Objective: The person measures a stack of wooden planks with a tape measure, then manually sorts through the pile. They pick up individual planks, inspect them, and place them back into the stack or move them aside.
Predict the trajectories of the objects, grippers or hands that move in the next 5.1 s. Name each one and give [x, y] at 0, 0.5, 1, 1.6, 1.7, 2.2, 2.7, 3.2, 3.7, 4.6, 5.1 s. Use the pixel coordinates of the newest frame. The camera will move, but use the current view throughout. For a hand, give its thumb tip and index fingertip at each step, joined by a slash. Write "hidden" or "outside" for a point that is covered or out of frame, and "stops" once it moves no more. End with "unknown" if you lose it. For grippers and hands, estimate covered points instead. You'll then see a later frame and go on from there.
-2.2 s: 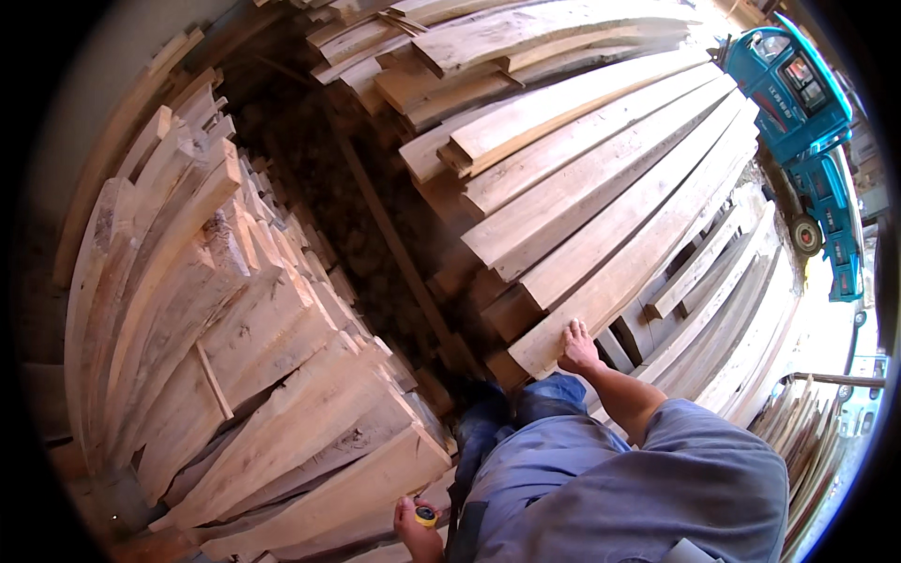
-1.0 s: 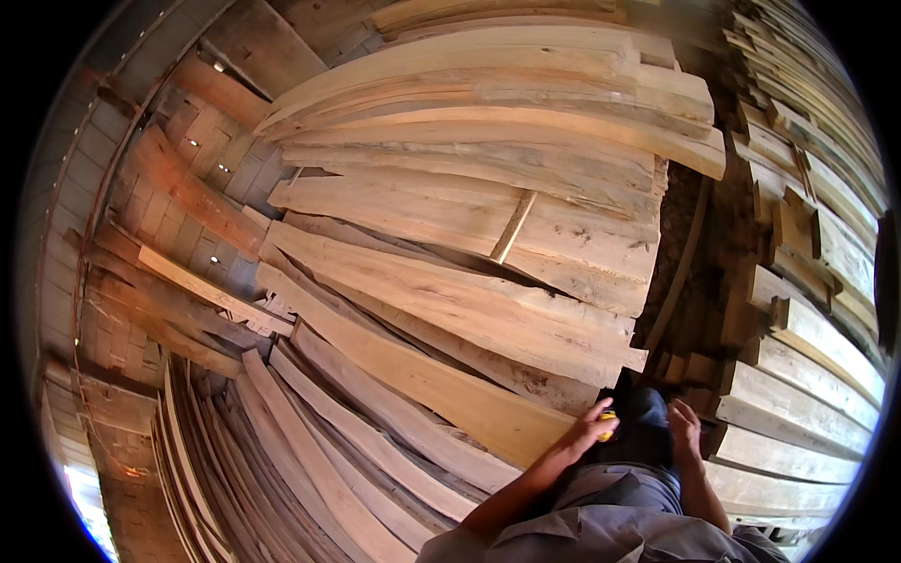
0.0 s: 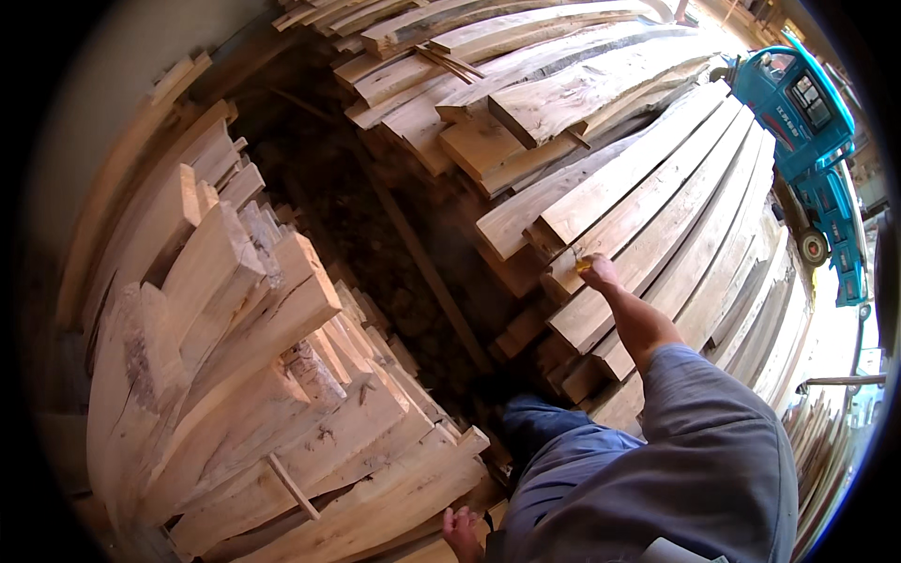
wide yellowish plank with notched end: [373, 507] [373, 507] [373, 507] [348, 542] [346, 543] [367, 561] outside outside outside outside outside
left hand: [485, 517]/[476, 508] [490, 523]/[487, 520] [538, 533]/[531, 533] [551, 549]/[545, 546] [533, 544]/[528, 540] [488, 504]/[487, 503] [504, 543]/[502, 532] [511, 556]/[503, 547] [547, 562]/[540, 561] [543, 548]/[539, 535] [537, 546]/[532, 531]
right hand: [585, 272]/[581, 258] [595, 257]/[597, 242] [501, 353]/[495, 344] [465, 422]/[467, 426] [482, 434]/[482, 434] [520, 466]/[512, 461] [543, 504]/[536, 492] [563, 525]/[545, 514] [561, 496]/[558, 502] [543, 473]/[543, 470] [552, 425]/[552, 422]

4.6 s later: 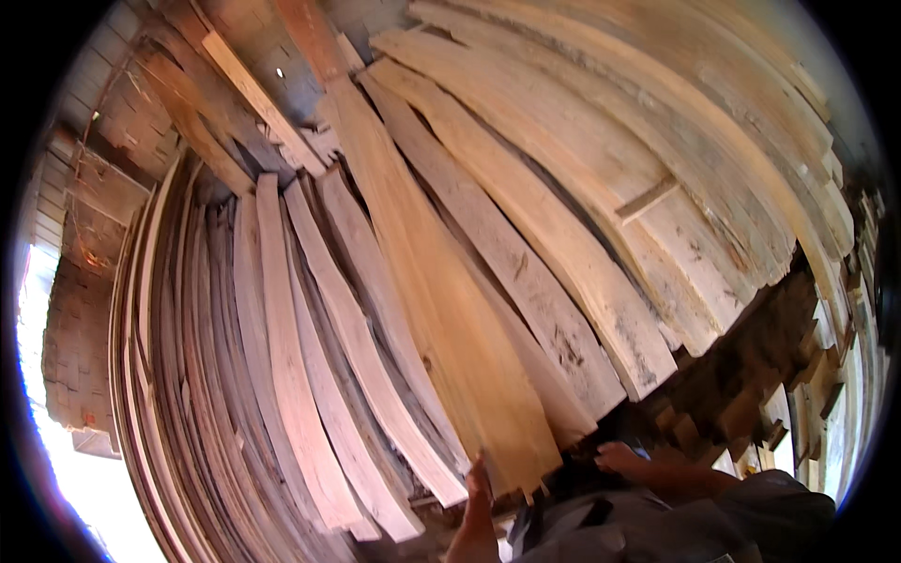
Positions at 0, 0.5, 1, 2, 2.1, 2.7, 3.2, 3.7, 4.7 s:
wide yellowish plank with notched end: [429, 289] [418, 272] [432, 252] stops
wavy-edged plank with dark-stained end: [528, 218] [528, 218] [528, 218] [522, 233] [521, 225] [477, 262] [493, 252] [511, 233] [496, 239]
left hand: [473, 459]/[482, 453] [480, 453]/[490, 446] [483, 416]/[456, 420] [504, 348]/[478, 344] [504, 347]/[477, 343] [515, 384]/[524, 380] [539, 372]/[545, 369] [580, 348]/[558, 346] [500, 377]/[475, 374]
right hand: [591, 462]/[594, 462] [628, 467]/[629, 467] [649, 400]/[653, 408] [663, 375]/[647, 372] [656, 389]/[639, 386] [599, 438]/[598, 432] [620, 411]/[610, 404] [652, 394]/[658, 382] [627, 400]/[617, 400]

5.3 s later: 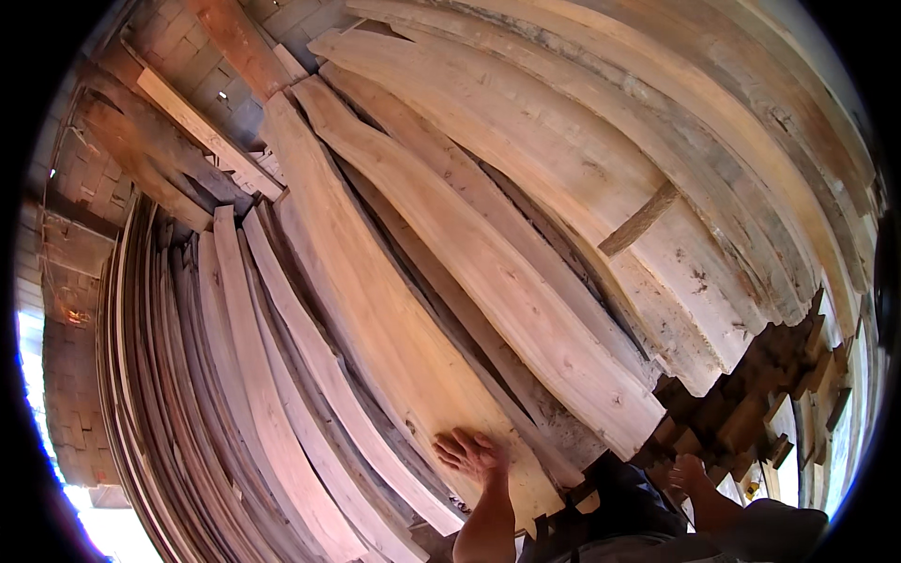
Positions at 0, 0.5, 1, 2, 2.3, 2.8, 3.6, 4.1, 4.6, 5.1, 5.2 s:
wavy-edged plank with dark-stained end: [479, 267] [481, 270] [475, 299] [460, 273] stops
greyish-pink bark-edged plank: [507, 225] [507, 225] [507, 225] [517, 244] [505, 231] stops
left hand: [480, 434]/[452, 432] [478, 435]/[450, 433] [474, 433]/[447, 431] [479, 435]/[452, 433] [479, 435]/[452, 433] [488, 426]/[457, 419] [482, 460]/[444, 456] [515, 431]/[481, 414] [552, 403]/[526, 382] [570, 331]/[550, 310] [577, 291]/[555, 267]
right hand: [678, 454]/[681, 460] [650, 417]/[647, 414] [644, 416]/[641, 429] [642, 385]/[640, 381] [664, 408]/[671, 414] [669, 452]/[665, 453] [651, 488]/[655, 471] [646, 499]/[651, 480] [784, 393]/[799, 374] [854, 276]/[873, 254] [852, 275]/[872, 253]

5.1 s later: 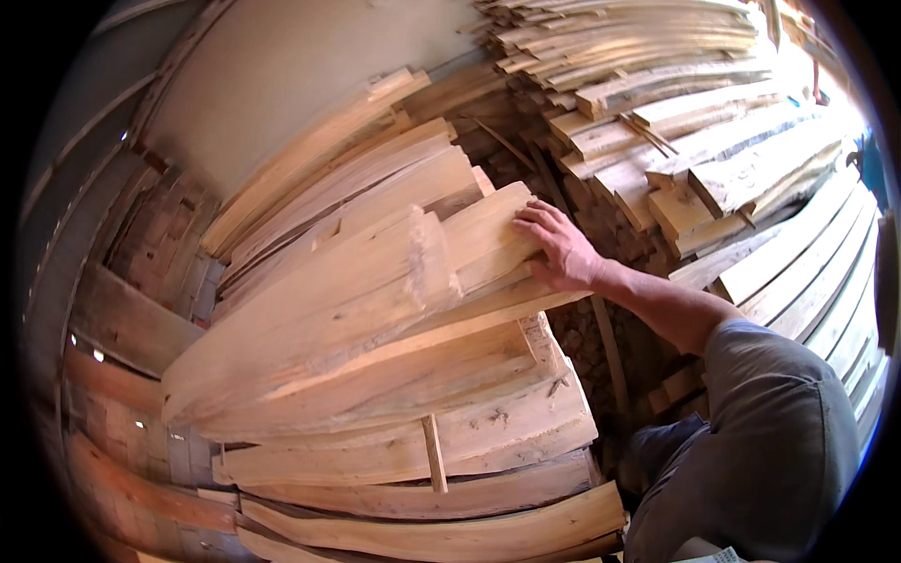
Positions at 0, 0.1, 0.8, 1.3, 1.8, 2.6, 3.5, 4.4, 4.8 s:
pale plank with rough bevelled end: [303, 312] [303, 312] [302, 315] [283, 329] [311, 317] [313, 327] [247, 296] [298, 251] [302, 260]
left hand: [484, 518]/[464, 523] [448, 519]/[427, 524] [422, 271]/[388, 257] [427, 273]/[389, 257] [416, 275]/[392, 269] [412, 273]/[389, 278] [342, 152]/[331, 162] [384, 167]/[368, 166] [402, 254]/[376, 250]
right hand: [537, 262]/[520, 221] [534, 267]/[518, 225] [544, 254]/[519, 222] [543, 254]/[514, 222] [551, 247]/[526, 222] [513, 204]/[497, 193] [411, 218]/[386, 195] [422, 178]/[413, 162] [426, 178]/[412, 165]

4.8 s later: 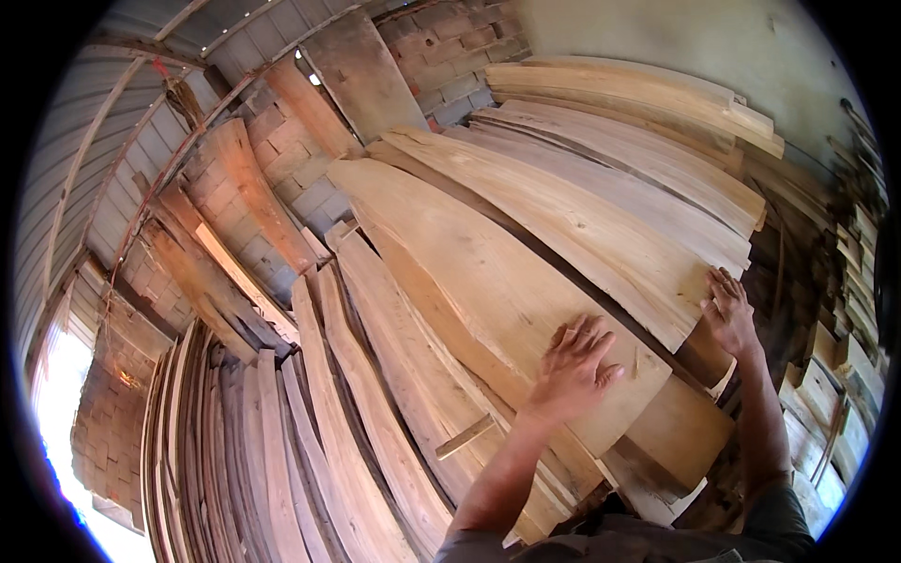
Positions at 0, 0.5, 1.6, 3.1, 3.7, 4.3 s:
pale plank with rough bevelled end: [556, 218] [583, 214] stops
broad pale tapered plank: [493, 267] [491, 283] [404, 346] [329, 408] [436, 312] [515, 288]
left hand: [618, 366]/[609, 333] [592, 349]/[582, 328] [460, 430]/[450, 408] [317, 512]/[311, 478] [673, 381]/[647, 325] [605, 384]/[608, 355]
right hand: [709, 305]/[713, 276] [687, 349]/[689, 318] [575, 458]/[592, 432] [433, 537]/[396, 507] [664, 456]/[714, 424] [675, 476]/[712, 447]

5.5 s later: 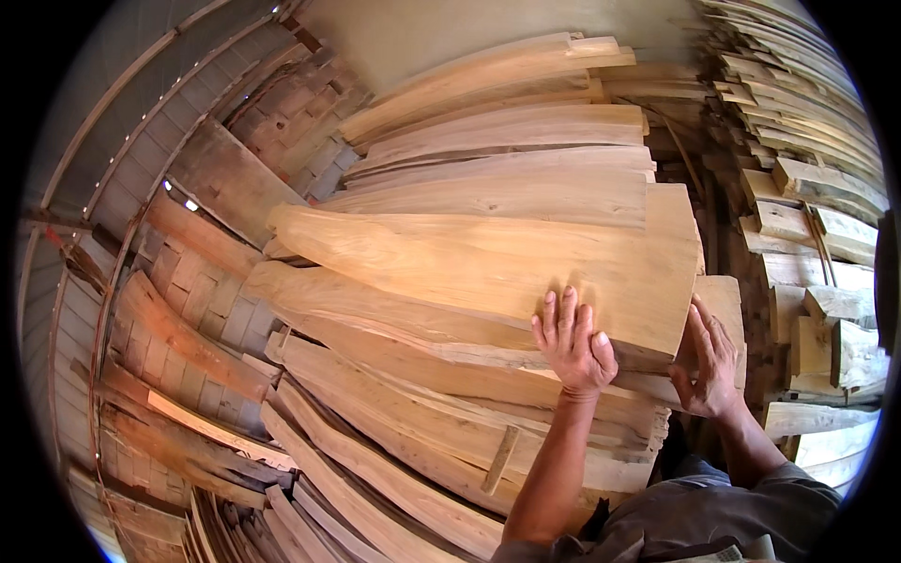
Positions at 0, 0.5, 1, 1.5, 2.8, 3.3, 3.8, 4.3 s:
broad pale tapered plank: [493, 265] [469, 259] [471, 247] [473, 251] [500, 213] stops
left hand: [598, 329]/[588, 304] [600, 329]/[588, 301] [606, 325]/[591, 296] [582, 352]/[554, 319] [633, 325]/[610, 288] [632, 332]/[612, 298] stops
right hand: [682, 368]/[695, 306] [702, 275]/[692, 248] [693, 270]/[679, 243] [683, 301]/[675, 235] [687, 395]/[688, 341] [732, 320]/[718, 298] [730, 321]/[722, 311] [730, 317]/[721, 308]

